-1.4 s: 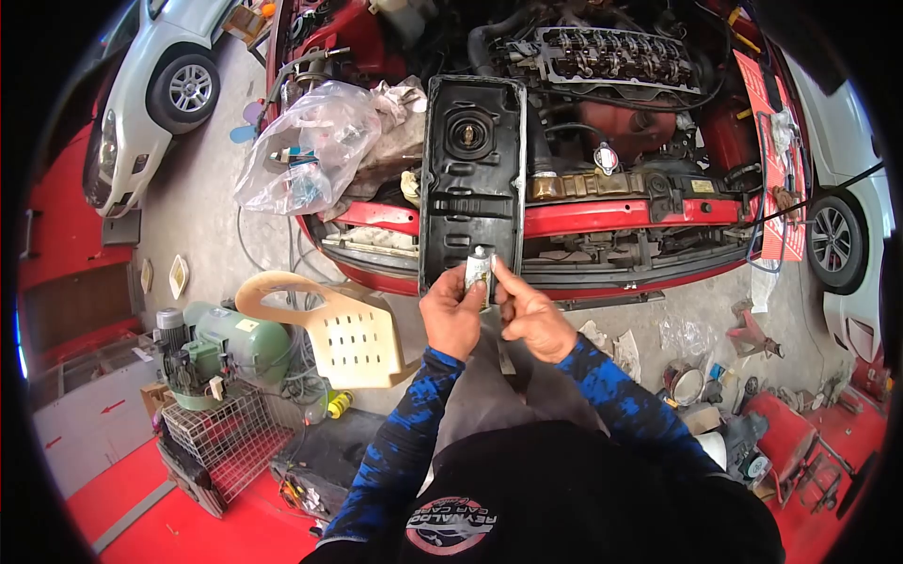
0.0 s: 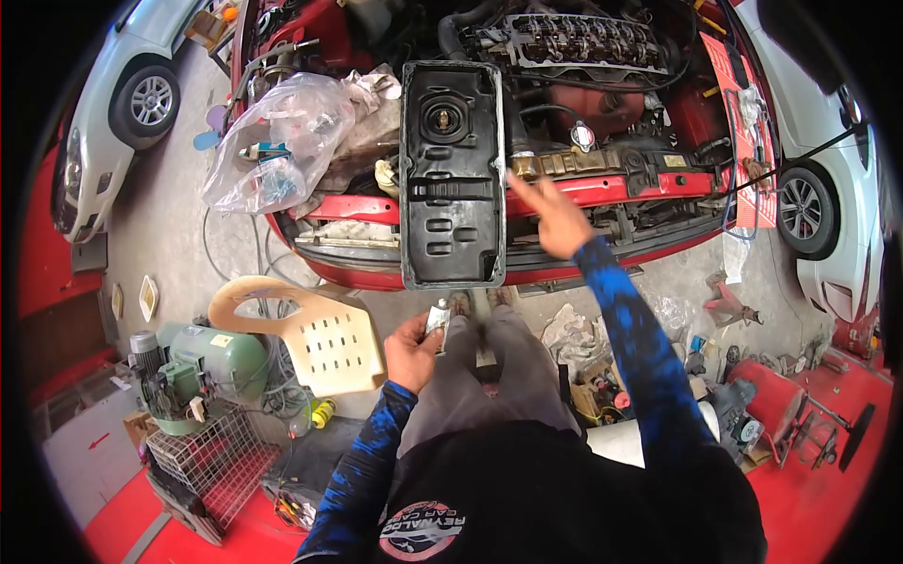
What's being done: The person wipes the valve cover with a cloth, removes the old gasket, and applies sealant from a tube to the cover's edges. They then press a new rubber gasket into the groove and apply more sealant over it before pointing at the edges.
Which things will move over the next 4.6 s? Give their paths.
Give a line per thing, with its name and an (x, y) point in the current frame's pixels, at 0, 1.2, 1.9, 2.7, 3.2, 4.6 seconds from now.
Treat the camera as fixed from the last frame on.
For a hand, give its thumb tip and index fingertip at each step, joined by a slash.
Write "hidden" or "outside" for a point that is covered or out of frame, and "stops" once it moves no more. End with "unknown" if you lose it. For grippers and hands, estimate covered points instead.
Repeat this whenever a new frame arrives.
small silver-white sealant tube: (437, 323) (446, 334) (446, 330) (433, 334) (418, 326) (409, 345)
left hand: (438, 331)/(436, 315) (448, 342)/(446, 326) (447, 342)/(444, 325) (431, 344)/(430, 326) (419, 338)/(418, 321) (410, 354)/(410, 338)
right hand: (547, 222)/(509, 181) (546, 266)/(502, 241) (544, 253)/(501, 225) (527, 329)/(518, 323) (532, 296)/(504, 249) (548, 203)/(499, 180)

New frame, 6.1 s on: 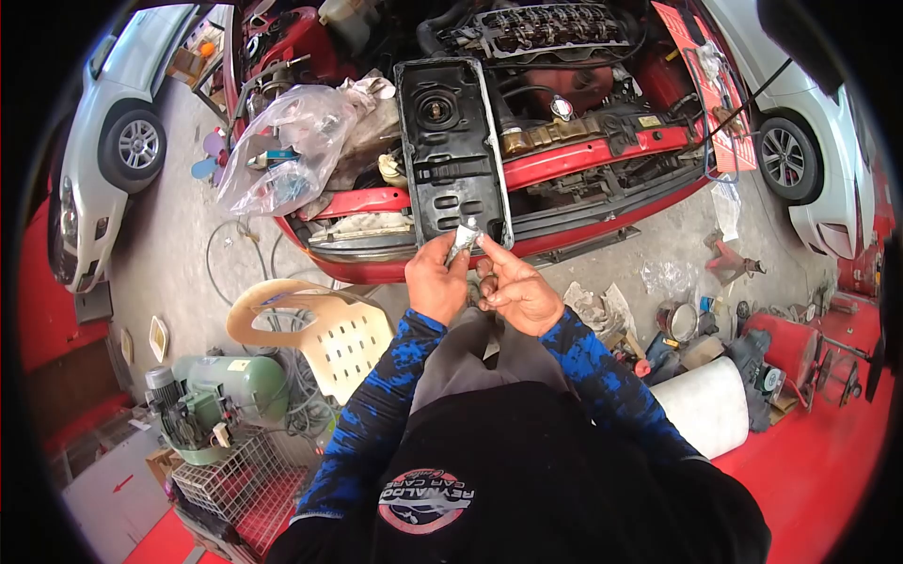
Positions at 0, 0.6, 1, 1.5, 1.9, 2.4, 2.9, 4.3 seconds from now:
small silver-white sealant tube: (463, 241) (427, 278) (426, 289) (432, 302) (431, 306) (431, 306) (428, 306) (403, 263)
left hand: (461, 252)/(454, 233) (430, 287)/(425, 269) (428, 298)/(424, 282) (435, 309)/(431, 294) (432, 313)/(428, 301) (435, 313)/(431, 299) (430, 313)/(427, 301) (411, 271)/(405, 261)
right hand: (495, 302)/(479, 237) (536, 278)/(520, 226) (538, 271)/(515, 231) (541, 262)/(513, 223) (530, 278)/(510, 239) (536, 272)/(512, 236) (540, 278)/(517, 236) (523, 112)/(484, 91)

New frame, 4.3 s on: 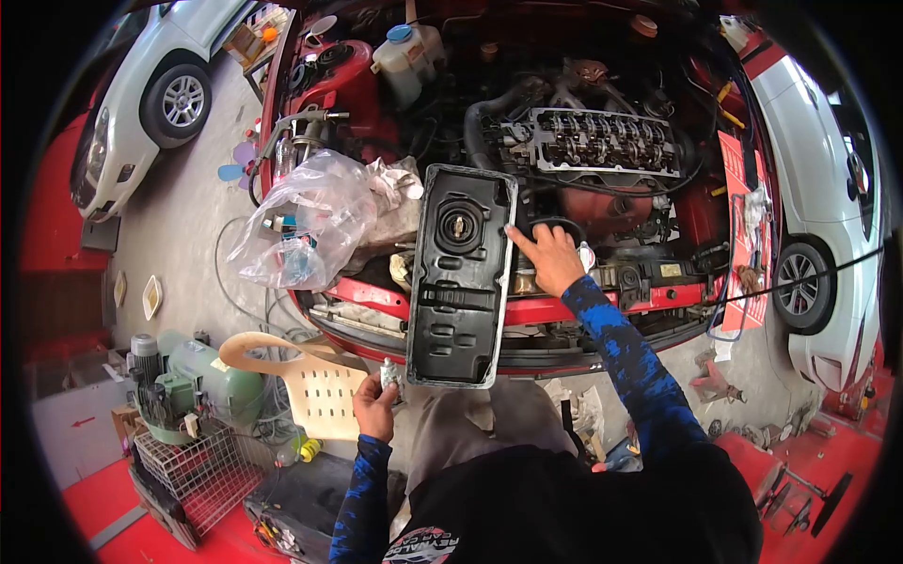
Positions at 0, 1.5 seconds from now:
right hand: (543, 258)/(510, 229) (528, 299)/(503, 277)

